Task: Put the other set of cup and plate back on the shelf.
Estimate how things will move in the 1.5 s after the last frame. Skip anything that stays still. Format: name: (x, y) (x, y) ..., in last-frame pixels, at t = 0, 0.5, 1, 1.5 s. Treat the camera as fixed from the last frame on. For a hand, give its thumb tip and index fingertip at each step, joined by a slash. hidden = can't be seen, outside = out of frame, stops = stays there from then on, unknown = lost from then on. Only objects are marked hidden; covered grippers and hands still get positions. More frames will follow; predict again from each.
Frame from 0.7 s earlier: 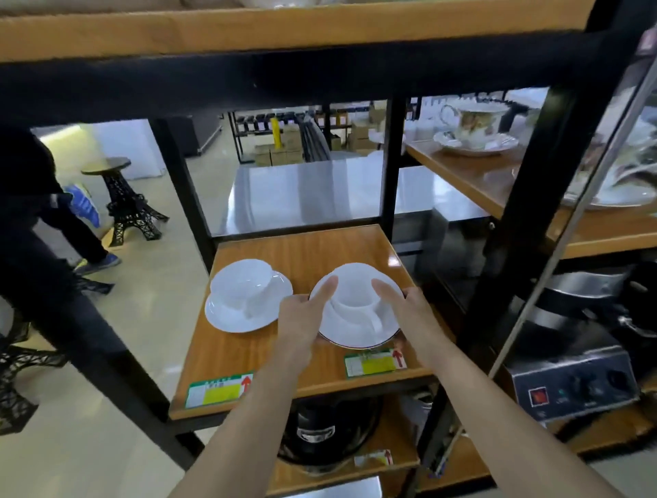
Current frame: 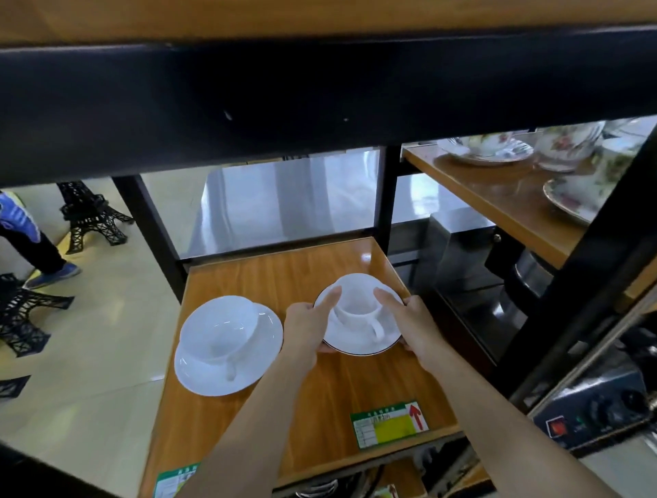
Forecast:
left hand: (338, 285)/(331, 306) (332, 282)/(327, 301) (322, 276)/(320, 280) (333, 286)/(329, 282)
right hand: (375, 288)/(386, 295) (368, 284)/(375, 299) (380, 271)/(376, 267) (375, 282)/(367, 279)

